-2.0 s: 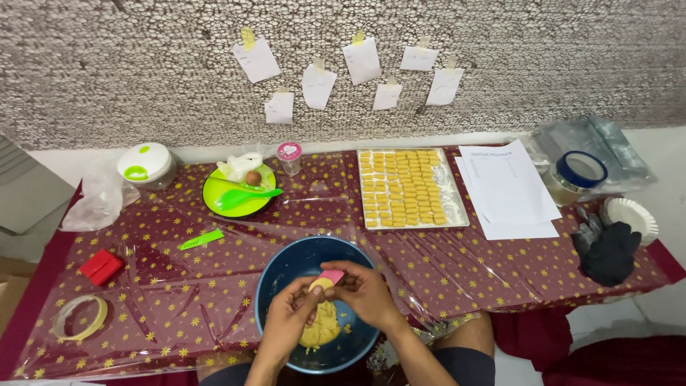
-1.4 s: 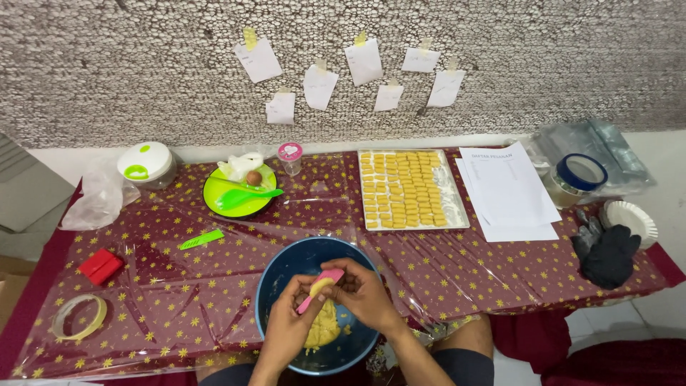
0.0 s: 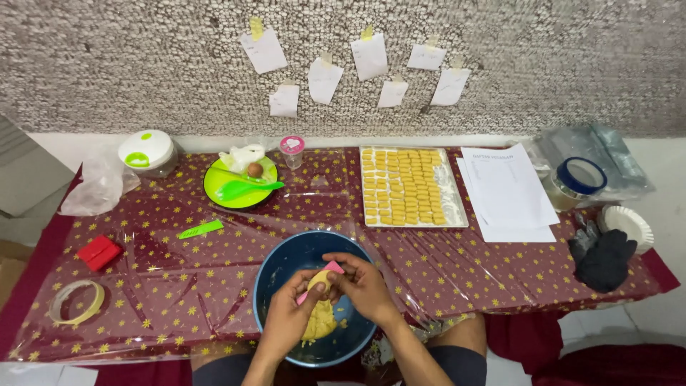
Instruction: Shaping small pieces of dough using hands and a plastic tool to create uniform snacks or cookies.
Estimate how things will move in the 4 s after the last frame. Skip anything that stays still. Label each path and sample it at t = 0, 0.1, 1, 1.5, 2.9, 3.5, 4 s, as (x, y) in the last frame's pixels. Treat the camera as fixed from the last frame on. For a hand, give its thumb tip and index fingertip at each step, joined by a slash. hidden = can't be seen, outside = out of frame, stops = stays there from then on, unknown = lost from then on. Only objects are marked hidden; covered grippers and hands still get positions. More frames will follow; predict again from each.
left hand: (324, 282)/(329, 276) (326, 283)/(328, 275) (325, 283)/(325, 278) (318, 279)/(322, 284) (326, 290)/(332, 277) (326, 283)/(333, 284) (314, 275)/(321, 289)
right hand: (328, 274)/(322, 259) (328, 274)/(322, 258) (327, 275)/(321, 256) (323, 281)/(319, 257) (321, 282)/(321, 269) (324, 275)/(324, 277) (325, 276)/(322, 268)

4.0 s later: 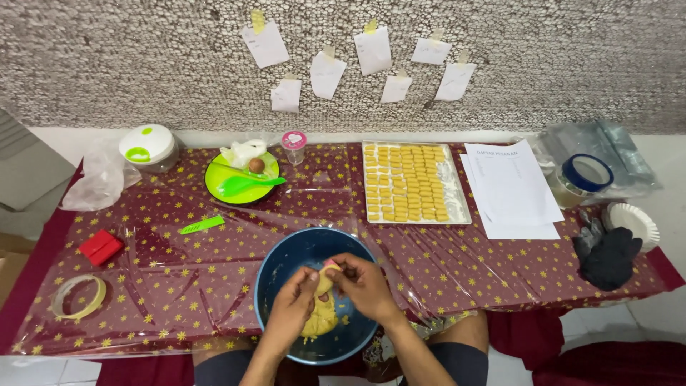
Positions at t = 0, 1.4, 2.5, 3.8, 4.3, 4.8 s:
pink ridged plastic dough paddle: (324, 277) (323, 281) (321, 284) (313, 272) (310, 273) (326, 265)
small piece of yellow dough: (325, 279) (323, 282) (323, 281) (315, 269) (312, 268) (327, 261)
left hand: (316, 275)/(323, 289) (316, 275)/(323, 287) (330, 283)/(336, 272) (309, 272)/(318, 263) (300, 269)/(314, 261) (317, 271)/(325, 259)

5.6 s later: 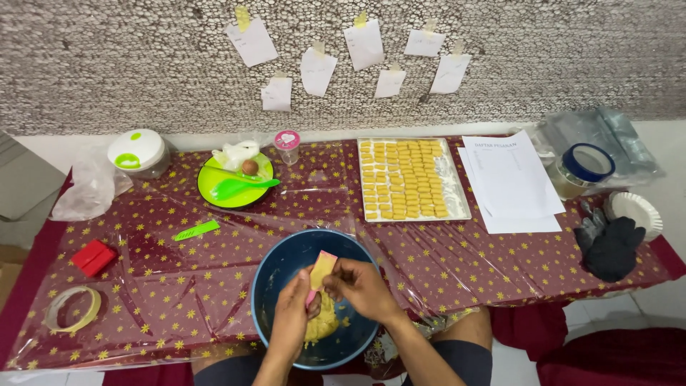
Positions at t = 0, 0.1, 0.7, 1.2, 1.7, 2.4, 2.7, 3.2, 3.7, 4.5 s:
small piece of yellow dough: (322, 271) (322, 269) (324, 274) (324, 279) (325, 276) (325, 269) (327, 270) (323, 263) (332, 259) (335, 256)
left hand: (304, 273)/(325, 267) (311, 274)/(326, 270) (321, 284)/(325, 272) (325, 285)/(331, 278) (323, 283)/(332, 276) (310, 276)/(325, 268) (310, 275)/(326, 278) (308, 286)/(317, 263) (322, 294)/(324, 260) (320, 296)/(326, 257)
right hand: (322, 280)/(327, 288) (322, 279)/(325, 288) (325, 274)/(327, 278) (327, 271)/(333, 282) (331, 262)/(332, 279) (317, 284)/(322, 275) (315, 290)/(321, 274) (318, 282)/(324, 246) (321, 280)/(333, 243) (325, 273)/(336, 245)

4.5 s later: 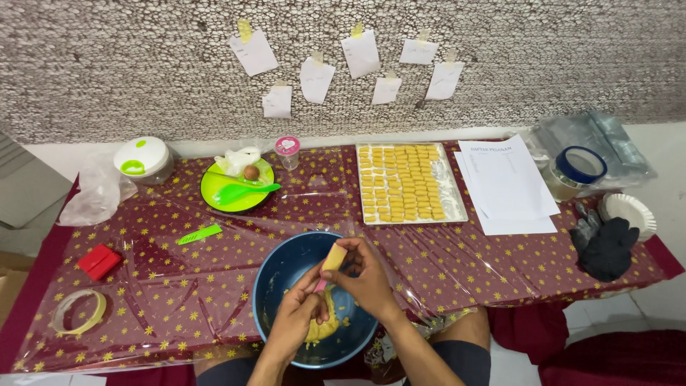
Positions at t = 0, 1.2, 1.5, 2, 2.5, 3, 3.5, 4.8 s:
pink ridged plastic dough paddle: (328, 269) (326, 278) (326, 278) (326, 276) (327, 275) (326, 273) (324, 273) (301, 284)
small piece of yellow dough: (334, 257) (338, 262) (337, 270) (339, 264) (339, 263) (341, 263) (338, 256) (446, 164)
left hand: (320, 297)/(325, 259) (310, 290)/(325, 267) (310, 293)/(324, 269) (310, 291)/(324, 268) (308, 289)/(322, 268) (307, 291)/(324, 268) (309, 285)/(322, 266) (285, 306)/(293, 283)
right hand: (324, 274)/(335, 247) (331, 268)/(339, 245) (340, 260)/(345, 244) (342, 257)/(345, 244) (341, 256)/(344, 244) (345, 253)/(336, 257) (336, 261)/(335, 248) (444, 168)/(446, 164)

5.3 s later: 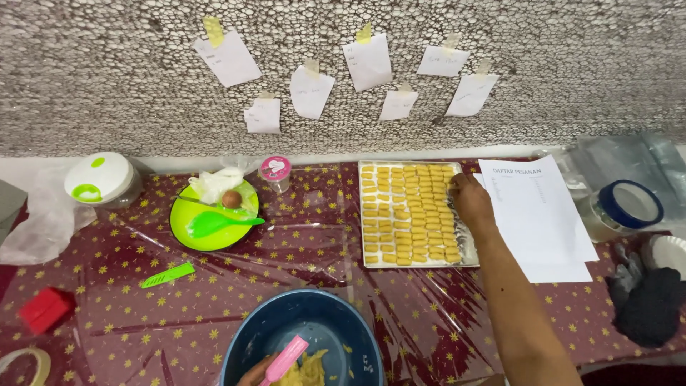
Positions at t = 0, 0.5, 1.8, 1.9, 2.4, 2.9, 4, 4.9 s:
pink ridged plastic dough paddle: hidden hidden (301, 322) (301, 326) hidden hidden (292, 326) (304, 353)
small piece of yellow dough: (451, 184) (447, 192) (455, 209) stops
small piece of yellow dough: hidden hidden (307, 350) (306, 352) (302, 347) (301, 337) (306, 345) (327, 335)
right hand: (455, 191)/(454, 183) (453, 198)/(447, 180) (307, 363)/(302, 353) (306, 365)/(300, 356) (302, 349)/(297, 347) (305, 336)/(299, 335) (296, 353)/(290, 344) (325, 345)/(326, 333)

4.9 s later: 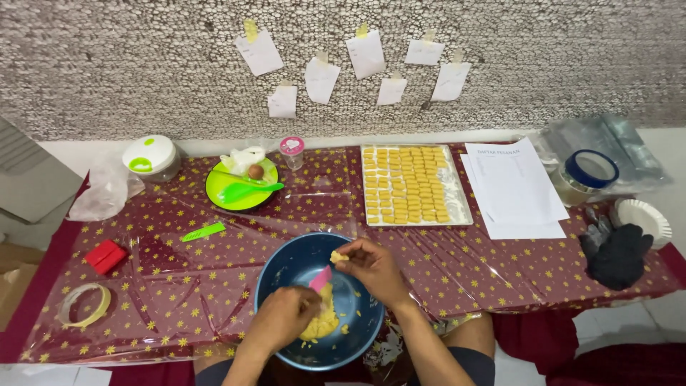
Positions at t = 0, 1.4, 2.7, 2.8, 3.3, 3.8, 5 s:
pink ridged plastic dough paddle: (319, 281) (308, 252) (295, 268) (300, 264) (299, 262) hidden hidden
left hand: (326, 308)/(323, 304) (297, 253)/(321, 256) (287, 269)/(314, 248) (296, 262)/(316, 248) (285, 258)/(319, 245) (305, 269)/(333, 251) (304, 265)/(333, 255)
right hand: (337, 265)/(338, 256) (268, 340)/(239, 267) (267, 380)/(233, 303) (267, 367)/(240, 290) (266, 378)/(232, 302) (274, 352)/(248, 272) (272, 329)/(249, 257)

